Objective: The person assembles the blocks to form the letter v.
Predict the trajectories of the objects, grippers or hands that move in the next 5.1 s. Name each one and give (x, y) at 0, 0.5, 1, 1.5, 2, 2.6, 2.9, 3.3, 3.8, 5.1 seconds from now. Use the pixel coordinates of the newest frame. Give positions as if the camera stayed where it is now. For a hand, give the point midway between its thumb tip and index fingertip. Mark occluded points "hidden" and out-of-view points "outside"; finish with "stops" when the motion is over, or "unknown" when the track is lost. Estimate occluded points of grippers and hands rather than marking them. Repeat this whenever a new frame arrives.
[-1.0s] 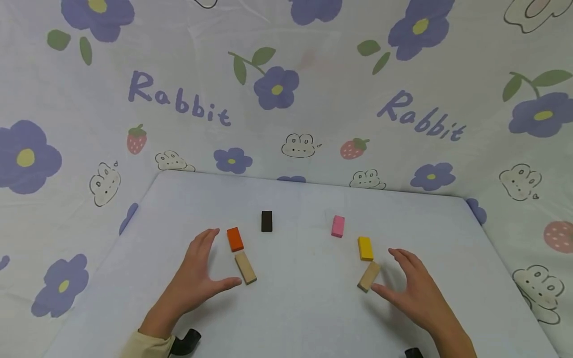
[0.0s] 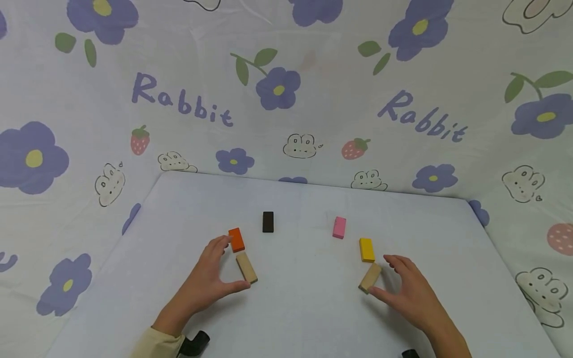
plain wooden block: (247, 267) (247, 267) (247, 267) (248, 268) (248, 269) (247, 268) (249, 269) (251, 269) (256, 268) (272, 269)
plain wooden block: (371, 277) (371, 277) (371, 277) (371, 277) (370, 278) (369, 277) (368, 278) (365, 278) (359, 277) (338, 278)
left hand: (251, 252) (253, 255) (255, 258) (254, 259) (256, 261) (257, 259) (258, 260) (260, 260) (264, 259) (278, 261)
right hand: (370, 264) (368, 265) (368, 266) (368, 269) (367, 270) (366, 270) (365, 271) (363, 270) (357, 268) (338, 271)

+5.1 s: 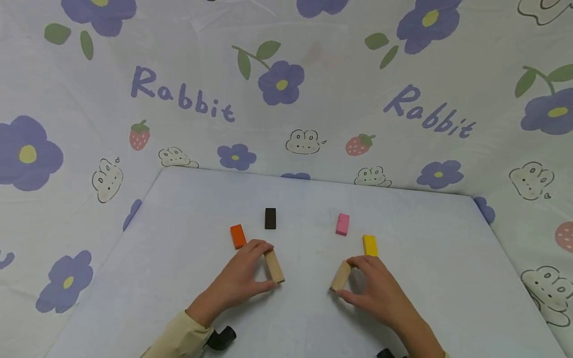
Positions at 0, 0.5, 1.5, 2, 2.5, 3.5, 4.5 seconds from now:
plain wooden block: (275, 266) (280, 268) (288, 266) (291, 267) stops
plain wooden block: (341, 276) (336, 277) (326, 272) (320, 272) (317, 270) stops
left hand: (281, 258) (286, 259) (294, 258) stops
right hand: (341, 269) (336, 268) (326, 265) (322, 265) (319, 264) stops

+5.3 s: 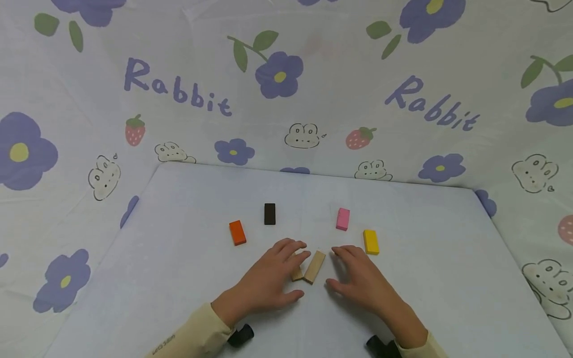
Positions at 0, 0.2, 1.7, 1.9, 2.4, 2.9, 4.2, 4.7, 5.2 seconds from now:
left hand: (310, 264) (313, 273) (313, 290) stops
right hand: (330, 257) (333, 257) (337, 249) (344, 244) (362, 236) (365, 235) stops

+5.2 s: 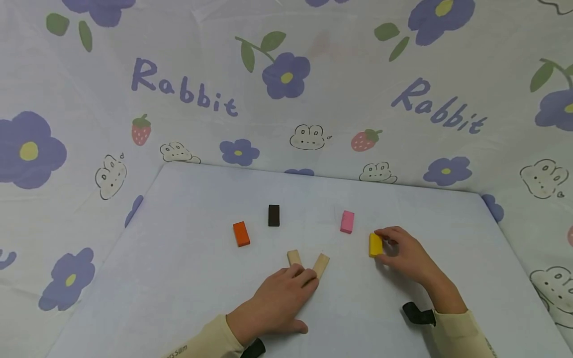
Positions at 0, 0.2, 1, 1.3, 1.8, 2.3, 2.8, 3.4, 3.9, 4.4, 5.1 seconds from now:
yellow block: (376, 245) (375, 243) (374, 242) (373, 242) (370, 242) (366, 239) (360, 238) (353, 240) (349, 239) (345, 240) (340, 240)
right hand: (373, 238) (373, 237) (372, 236) (370, 236) (368, 236) (364, 233) (359, 233) (353, 233) (349, 233) (345, 234) (341, 235)

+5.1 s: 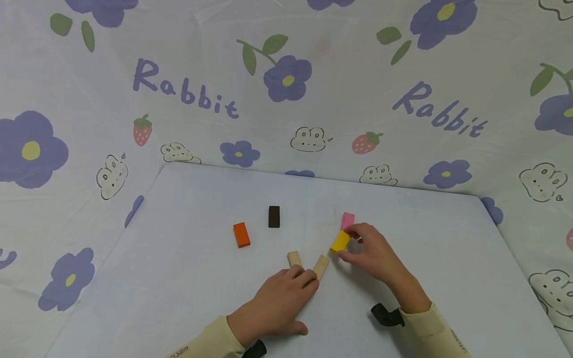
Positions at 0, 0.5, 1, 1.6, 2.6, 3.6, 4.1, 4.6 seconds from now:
yellow block: (340, 242) (335, 242) (332, 244) stops
right hand: (341, 237) (337, 237) (334, 239) (332, 241) (332, 241) (337, 238) (347, 231) (352, 228)

